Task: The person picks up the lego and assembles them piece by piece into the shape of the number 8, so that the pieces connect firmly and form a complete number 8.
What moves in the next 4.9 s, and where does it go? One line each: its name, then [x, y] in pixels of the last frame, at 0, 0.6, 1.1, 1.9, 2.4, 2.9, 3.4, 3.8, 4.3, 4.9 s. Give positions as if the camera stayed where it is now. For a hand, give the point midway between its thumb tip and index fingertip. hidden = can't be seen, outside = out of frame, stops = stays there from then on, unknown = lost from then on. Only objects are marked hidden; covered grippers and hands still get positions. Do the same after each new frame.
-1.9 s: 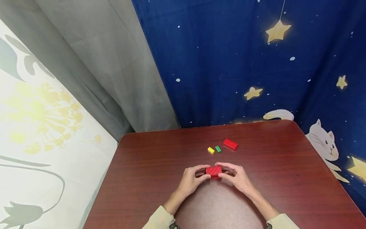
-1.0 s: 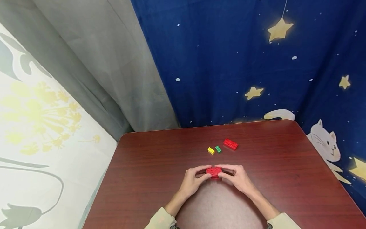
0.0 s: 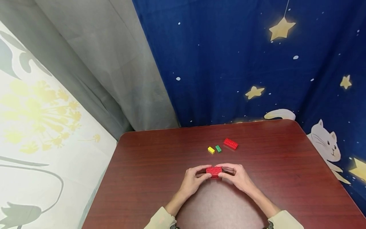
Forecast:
left hand: [209, 171] [208, 168] [209, 170] [209, 170] [208, 165] [204, 149] [207, 148] [209, 149] stops

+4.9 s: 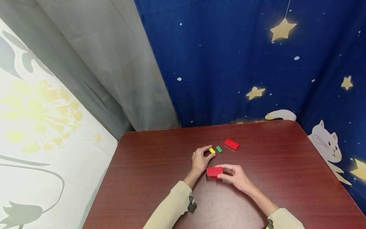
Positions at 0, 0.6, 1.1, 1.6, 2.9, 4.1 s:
small yellow lego brick: [212, 151] [211, 153] [210, 157] [209, 162] [208, 169] [209, 170]
left hand: [211, 150] [210, 152] [208, 156] [207, 161] [208, 170] [208, 172]

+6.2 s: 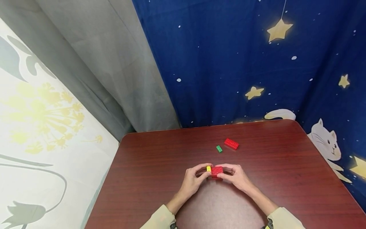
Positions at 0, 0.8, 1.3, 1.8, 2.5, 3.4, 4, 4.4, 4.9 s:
small green lego brick: [219, 149] [219, 149] [219, 149] [219, 149] [219, 149] [219, 148] [219, 148] [219, 151] [220, 156]
right hand: [214, 172] [214, 172] [214, 172] [216, 166] [220, 150] [216, 147] [216, 149] [216, 151] [217, 156]

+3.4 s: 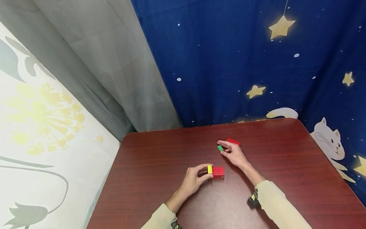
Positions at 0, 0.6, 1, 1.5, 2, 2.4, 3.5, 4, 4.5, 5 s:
small green lego brick: [220, 148] [220, 148] [220, 151] [221, 156] [222, 160] [223, 165] [222, 168] stops
right hand: [217, 147] [217, 148] [217, 151] [218, 156] [218, 160] [219, 165] [217, 171] stops

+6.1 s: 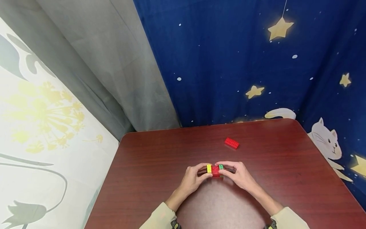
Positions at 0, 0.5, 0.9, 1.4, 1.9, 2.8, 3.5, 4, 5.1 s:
long red lego brick: [232, 143] [232, 143] [232, 143] [232, 143] [232, 143] [232, 143] [231, 146] [227, 149] [218, 160]
left hand: [209, 172] [209, 171] [209, 172] [209, 172] [210, 172] [209, 173] [209, 174] [209, 173] [208, 164]
right hand: [214, 169] [214, 169] [215, 169] [215, 169] [222, 154] [231, 143] [231, 146] [227, 150] [218, 161]

